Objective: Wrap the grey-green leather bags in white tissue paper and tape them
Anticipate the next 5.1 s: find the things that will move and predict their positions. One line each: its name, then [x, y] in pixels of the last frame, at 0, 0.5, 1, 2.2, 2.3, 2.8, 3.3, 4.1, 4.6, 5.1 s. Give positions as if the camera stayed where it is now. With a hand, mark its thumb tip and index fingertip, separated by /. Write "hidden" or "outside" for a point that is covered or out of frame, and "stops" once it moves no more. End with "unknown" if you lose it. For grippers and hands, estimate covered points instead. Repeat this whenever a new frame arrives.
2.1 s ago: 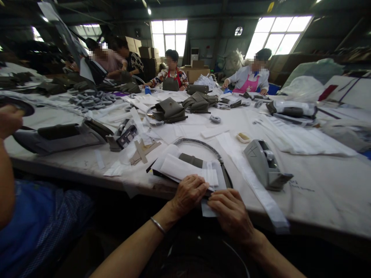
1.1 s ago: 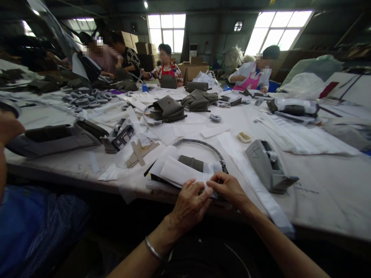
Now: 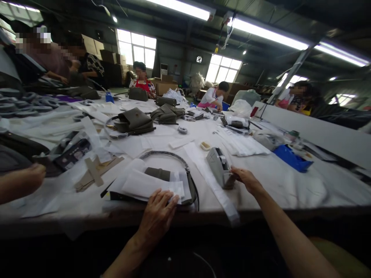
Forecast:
grey-green leather bag with white tissue: [154, 183] [154, 183] [154, 183] [154, 183] [154, 183] [151, 185] [153, 188] [161, 187] stops
white tissue paper strip: [176, 187] [176, 187] [176, 187] [175, 196] [175, 192] [170, 185] [176, 183] stops
left hand: [173, 204]/[180, 198] [172, 204]/[180, 198] [171, 207]/[180, 198] [174, 210]/[181, 197] [174, 210]/[181, 197] [170, 211]/[175, 198] [135, 201]/[134, 185] [136, 225]/[140, 201] [131, 214]/[141, 202] [131, 219]/[142, 204]
right hand: [230, 168]/[230, 173] [238, 166]/[240, 165] [237, 187]/[240, 190] [172, 194]/[174, 192] [169, 184]/[169, 183] [173, 196]/[169, 197] [157, 206]/[156, 191] [149, 208]/[141, 197] [154, 210]/[140, 200] [154, 206]/[140, 199]

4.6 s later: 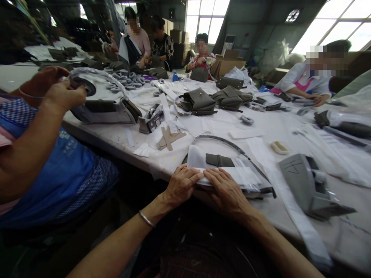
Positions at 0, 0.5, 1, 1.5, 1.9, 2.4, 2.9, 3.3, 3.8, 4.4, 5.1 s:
left hand: [195, 182]/[203, 176] [195, 186]/[205, 179] [199, 182]/[206, 176] [200, 175]/[210, 167] [193, 177]/[200, 173] [188, 180]/[196, 177] [187, 181]/[197, 177] [187, 181]/[197, 178] [189, 184]/[197, 179] stops
right hand: [214, 190]/[203, 174] [216, 186]/[204, 174] [204, 186]/[205, 170] [203, 180]/[207, 169] [209, 187]/[210, 165] [330, 186]/[333, 186] [334, 184]/[332, 191] [345, 209]/[346, 219] [301, 211]/[294, 206] [246, 175]/[244, 165] [221, 184]/[218, 177]

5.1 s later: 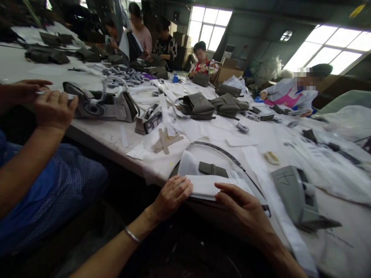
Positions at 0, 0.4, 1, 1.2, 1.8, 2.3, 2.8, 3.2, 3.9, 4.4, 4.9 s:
grey-green leather bag with white tissue: [212, 181] [212, 181] [212, 181] [212, 181] [212, 181] [213, 182] [214, 182] [215, 184] [211, 167] [199, 151] [198, 149]
white tissue paper strip: [239, 185] [239, 185] [239, 185] [239, 185] [239, 185] [239, 185] [239, 185] [239, 185] [231, 167] [209, 138] [208, 137]
white tissue paper strip: hidden hidden hidden hidden hidden [278, 209] [283, 212] [284, 216] [252, 201] [231, 199] [209, 178]
left hand: [184, 193]/[193, 188] [182, 191]/[193, 186] [182, 189]/[193, 186] [183, 190]/[194, 186] [182, 190]/[193, 186] [181, 190]/[194, 186] [179, 189]/[194, 182] [178, 190]/[194, 183] [176, 181]/[179, 168] [176, 173]/[168, 161] [176, 174]/[167, 161]
right hand: [219, 194]/[215, 186] [265, 183]/[266, 183] [285, 221]/[288, 221] [292, 221]/[286, 217] [294, 217]/[294, 216] [287, 216]/[281, 212] [292, 218]/[292, 214] [297, 226]/[289, 219] [261, 228]/[260, 222] [233, 185]/[239, 176] [206, 156]/[208, 147]

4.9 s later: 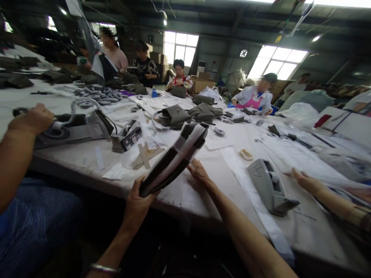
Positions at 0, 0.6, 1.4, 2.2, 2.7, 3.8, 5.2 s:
grey-green leather bag with white tissue: [174, 159] [205, 184] [200, 186] stops
white tissue paper strip: [184, 147] [228, 186] stops
white tissue paper strip: [190, 185] [182, 225] [190, 155] [186, 152] [184, 173] [187, 182] [189, 187]
left hand: [156, 188]/[147, 177] [179, 189]/[187, 184] [177, 194]/[186, 185] [178, 194]/[186, 185] [179, 194]/[186, 186] [180, 194]/[186, 187] [180, 197]/[187, 189]
right hand: [187, 164]/[189, 155] [258, 187]/[261, 188] [190, 163]/[192, 156] [186, 157]/[190, 150] [190, 177]/[183, 167] [190, 174]/[191, 168] [185, 170]/[182, 168]

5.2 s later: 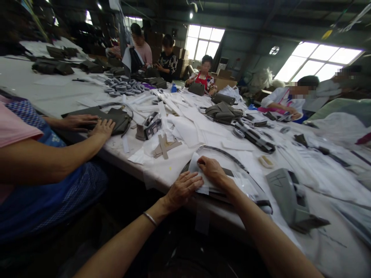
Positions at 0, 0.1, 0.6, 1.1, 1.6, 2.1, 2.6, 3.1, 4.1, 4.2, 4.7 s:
white tissue paper strip: [203, 181] [204, 182] [204, 185] [204, 185] [204, 185] [205, 196] [204, 190] [201, 190] [203, 179] stops
left hand: [196, 189]/[203, 183] [196, 189]/[204, 183] [196, 189]/[204, 183] [196, 189]/[203, 183] [197, 189]/[204, 182] [197, 189]/[204, 182] [199, 189]/[204, 182] [198, 190]/[205, 184] [198, 187]/[201, 189] [200, 185]/[200, 189] [199, 192]/[201, 194]
right hand: [202, 165]/[198, 163] [203, 169]/[200, 166] [214, 223]/[202, 217] [205, 214]/[199, 211] [209, 216]/[199, 208] [210, 212]/[201, 208] [198, 206]/[196, 209] [207, 200]/[200, 202] [209, 190]/[206, 194] [209, 190]/[205, 194] [206, 186]/[204, 189]

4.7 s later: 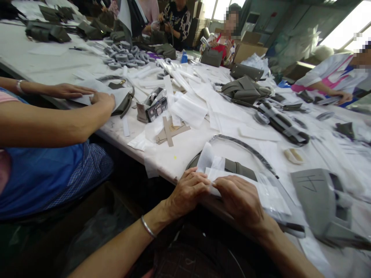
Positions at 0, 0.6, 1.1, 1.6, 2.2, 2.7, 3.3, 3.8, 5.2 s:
left hand: [207, 191]/[210, 194] [208, 182]/[208, 186] [207, 182]/[207, 187] [215, 189]/[208, 189] [212, 185]/[214, 184] [218, 200]/[222, 190] [218, 199]/[222, 190] [215, 194]/[223, 188] [215, 196]/[221, 188]
right hand: [218, 189]/[214, 191] [214, 169]/[216, 172] [212, 176]/[212, 167] [217, 174]/[220, 171] [214, 174]/[217, 173] [214, 174]/[215, 171] [293, 178]/[298, 177] unknown

